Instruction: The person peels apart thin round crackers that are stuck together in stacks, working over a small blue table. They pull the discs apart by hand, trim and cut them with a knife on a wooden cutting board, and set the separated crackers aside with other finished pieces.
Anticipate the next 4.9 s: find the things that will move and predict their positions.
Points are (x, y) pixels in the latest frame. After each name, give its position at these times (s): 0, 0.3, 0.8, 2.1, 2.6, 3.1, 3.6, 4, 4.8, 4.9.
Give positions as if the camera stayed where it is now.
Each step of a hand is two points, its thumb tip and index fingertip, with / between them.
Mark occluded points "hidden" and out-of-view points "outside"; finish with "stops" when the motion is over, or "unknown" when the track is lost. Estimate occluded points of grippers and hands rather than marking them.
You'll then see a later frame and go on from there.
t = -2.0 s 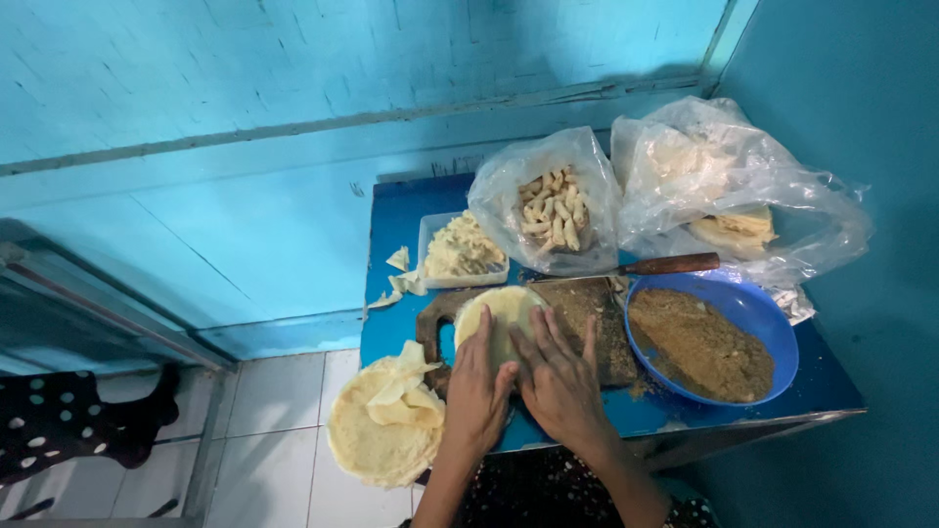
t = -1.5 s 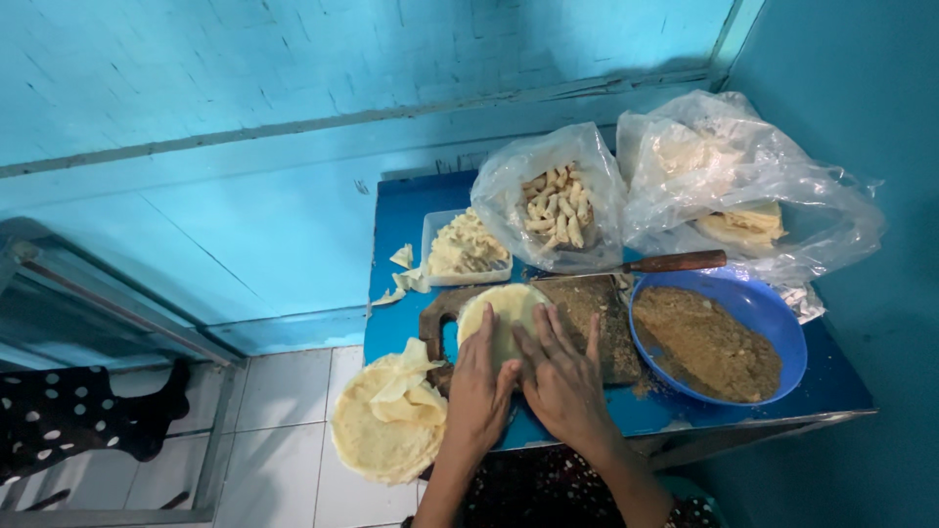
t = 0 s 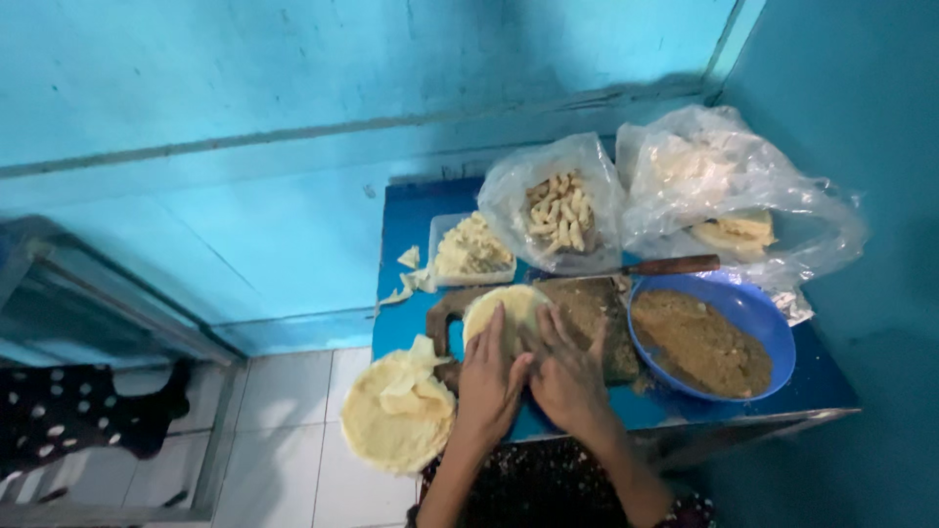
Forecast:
torn thin cracker: (414, 377) (414, 377) (424, 361) (517, 318) (526, 316) (510, 286) (504, 318) (514, 326) stops
left hand: (533, 355)/(495, 304) (519, 350)/(485, 299) (385, 389)/(373, 370) (500, 353)/(500, 317) (499, 318)/(501, 319) (480, 303)/(486, 291) (494, 363)/(504, 346) (518, 393)/(522, 363) (340, 424)/(325, 413) (347, 429)/(342, 418)
right hand: (524, 361)/(523, 325) (539, 337)/(533, 304) (425, 382)/(423, 370) (534, 318)/(525, 306) (541, 304)/(535, 299) (547, 278)/(539, 272) (536, 352)/(527, 337) (572, 361)/(553, 344) (473, 424)/(461, 401) (441, 452)/(428, 423)

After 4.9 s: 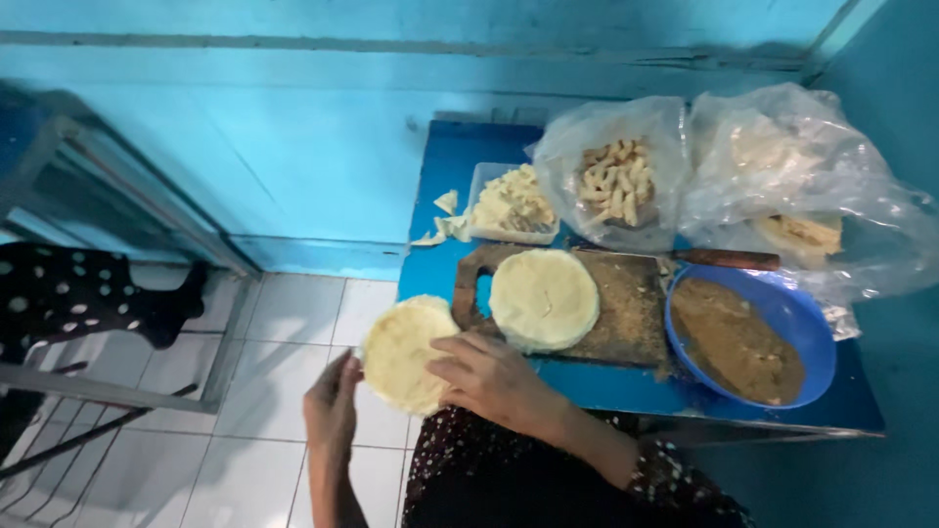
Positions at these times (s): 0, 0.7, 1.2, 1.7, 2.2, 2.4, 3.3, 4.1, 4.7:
thin round cracker: (412, 353) (417, 327) (558, 277) (493, 341) (523, 330) (534, 333) (535, 339) (541, 339) (548, 360)
left hand: (356, 359)/(352, 347) (420, 361)/(354, 326) (417, 352)/(349, 317) (410, 307)/(487, 269) (466, 310)/(514, 267) (477, 312)/(531, 272) (512, 323)/(544, 280) (511, 336)/(518, 342) (508, 341)/(511, 357)
right hand: (446, 396)/(439, 368) (460, 312)/(462, 306) (572, 239)/(566, 247) (531, 362)/(530, 328) (523, 368)/(521, 361) (520, 373)/(522, 370) (537, 364)/(533, 358) (558, 346)/(551, 345) (562, 353)/(563, 333)

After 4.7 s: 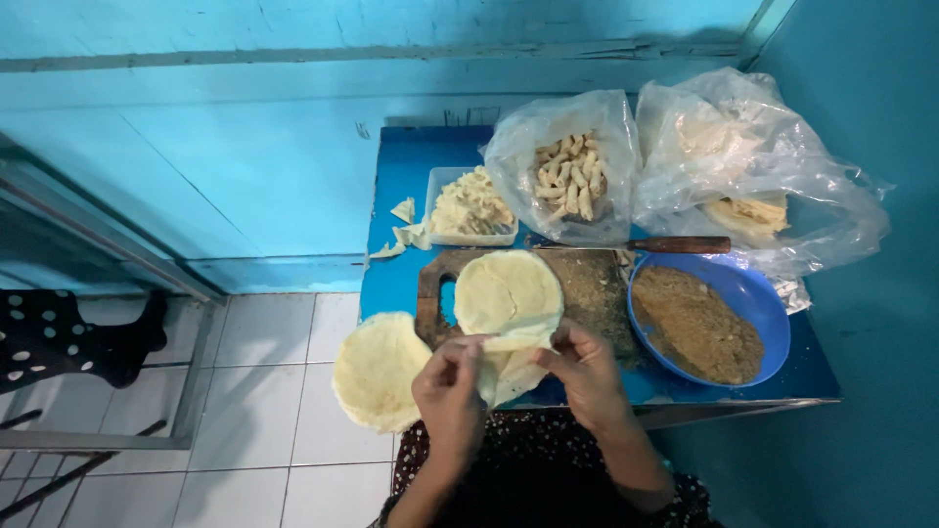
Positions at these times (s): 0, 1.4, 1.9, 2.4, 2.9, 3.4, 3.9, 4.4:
thin round cracker: (521, 359) (533, 368) (531, 354) (534, 354) (540, 353) (538, 335) (537, 326) (550, 343)
left hand: (481, 344)/(485, 359) (489, 340)/(496, 328) (482, 339)/(494, 332) (491, 341)/(496, 325) (492, 340)/(499, 330) (490, 344)/(489, 333) (440, 336)/(438, 327) (418, 345)/(426, 320)
right hand: (537, 350)/(536, 330) (544, 333)/(547, 324) (539, 328)/(546, 313) (552, 337)/(560, 322) (547, 329)/(552, 318) (561, 334)/(552, 311) (576, 306)/(560, 304) (606, 314)/(598, 314)

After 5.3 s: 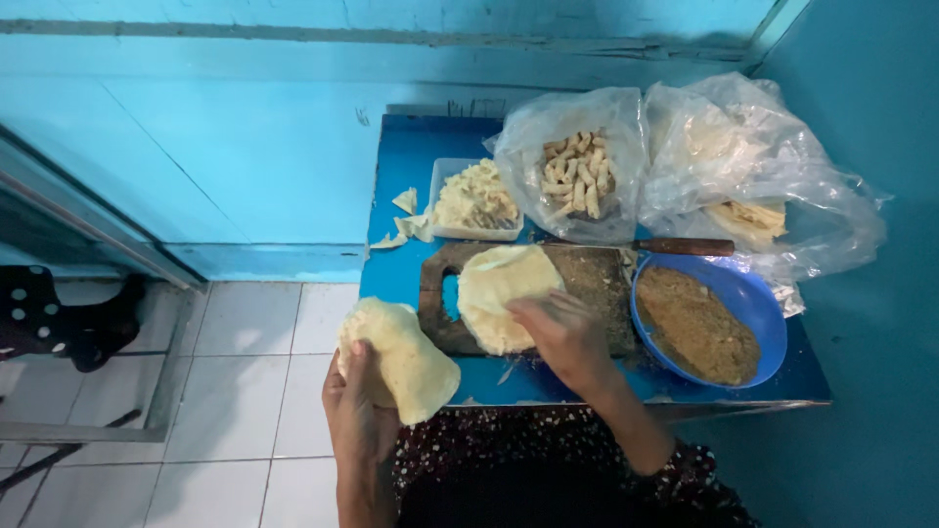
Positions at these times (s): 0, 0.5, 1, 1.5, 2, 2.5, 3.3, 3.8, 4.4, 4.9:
thin round cracker: (399, 359) (404, 353) (499, 348) (511, 344) (501, 333) (492, 349) (491, 383) (471, 350) (485, 357) (492, 352)
thin round cracker: hidden hidden hidden hidden hidden hidden hidden hidden (459, 337) (469, 317)
left hand: (358, 343)/(372, 323) (363, 339)/(387, 321) (427, 369)/(460, 339) (445, 348)/(440, 334) (503, 357)/(485, 338) (474, 346)/(470, 335) (455, 356)/(466, 358) (468, 369)/(469, 359) stops
right hand: (515, 317)/(509, 305) (522, 347)/(520, 331) (539, 336)/(533, 289) (552, 333)/(544, 318) (521, 341)/(510, 335) (514, 344)/(507, 338) (499, 336)/(502, 314) (486, 371)/(493, 354) (505, 346)/(506, 341) (505, 339)/(511, 329)

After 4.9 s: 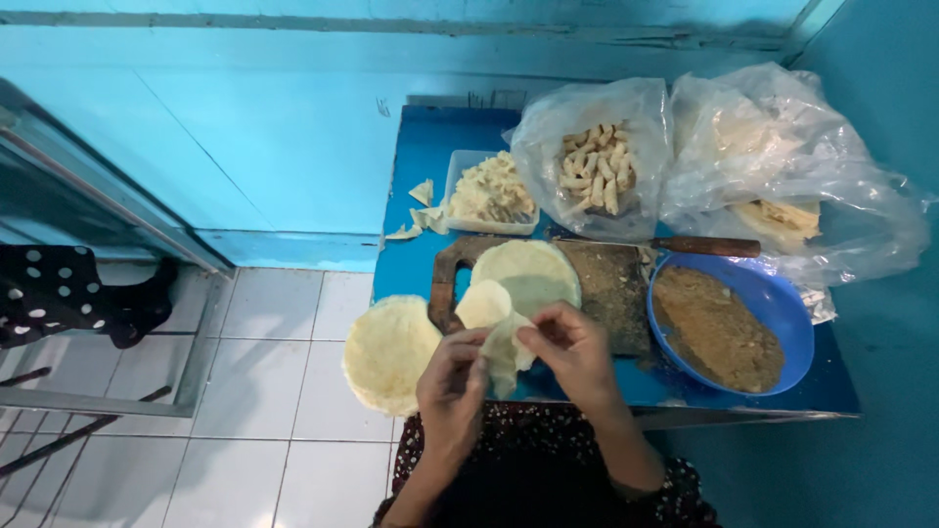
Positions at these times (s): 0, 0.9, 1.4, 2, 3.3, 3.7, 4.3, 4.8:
thin round cracker: (506, 346) (520, 346) (526, 338) (537, 343) (527, 292) (522, 283) hidden hidden
thin round cracker: (483, 311) (493, 347) (490, 349) (482, 357) (413, 350) (504, 352) (521, 283) (523, 281)
left hand: (486, 359)/(485, 355) (494, 352)/(498, 341) (483, 340)/(480, 334) (466, 338)/(451, 325) (379, 345)/(380, 327) (471, 341)/(470, 318) (500, 282)/(484, 226) (501, 290)/(498, 258)
right hand: (519, 334)/(526, 325) (517, 338)/(522, 308) (542, 332)/(530, 308) (556, 321)/(546, 299) (542, 345)/(528, 327) (527, 353)/(514, 336) (536, 274)/(546, 223) (544, 274)/(564, 221)

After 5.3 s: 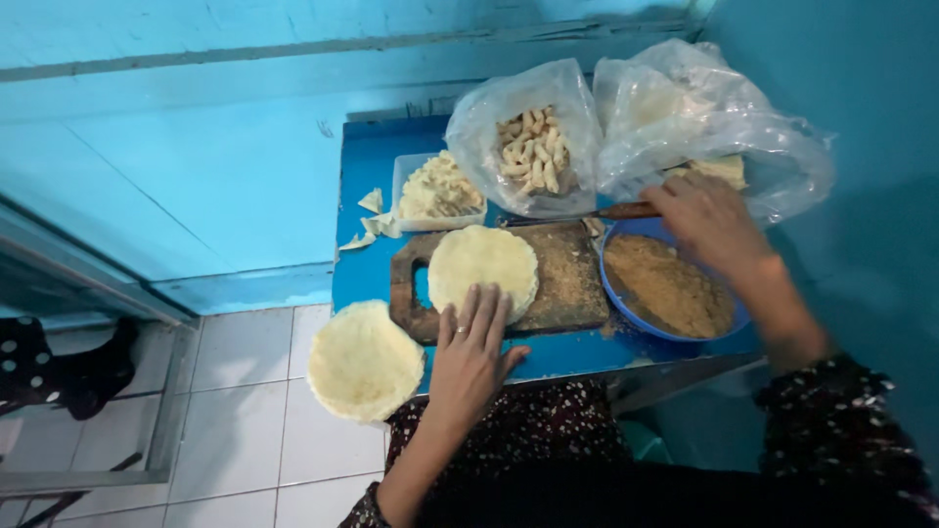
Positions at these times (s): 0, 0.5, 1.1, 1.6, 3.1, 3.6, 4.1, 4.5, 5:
wooden-handled knife: (594, 214) (654, 254) (556, 310) (566, 303) (530, 310) (515, 329) (513, 332) (574, 327) (578, 332)
stack of round crackers: (483, 276) (483, 276) (481, 280) (483, 292) (494, 309) (496, 315) (495, 323) (494, 325) (482, 314)
thin round cracker: (483, 274) (483, 274) (479, 282) (482, 294) (495, 310) (496, 315) (495, 323) (494, 325) (482, 314)
left hand: (528, 351)/(502, 293) (476, 351)/(478, 324) (462, 343)/(479, 309) (480, 346)/(489, 318) (474, 369)/(475, 334) (471, 369)/(451, 308) (441, 317)/(435, 294) (477, 315)/(456, 269) (462, 305)/(455, 265)
right hand: (673, 215)/(646, 193) (728, 288)/(724, 252) (599, 363)/(598, 341) (589, 348)/(597, 316) (561, 369)/(567, 327) (541, 398)/(542, 344) (545, 407)/(543, 355) (607, 402)/(610, 363) (613, 404)/(612, 364)

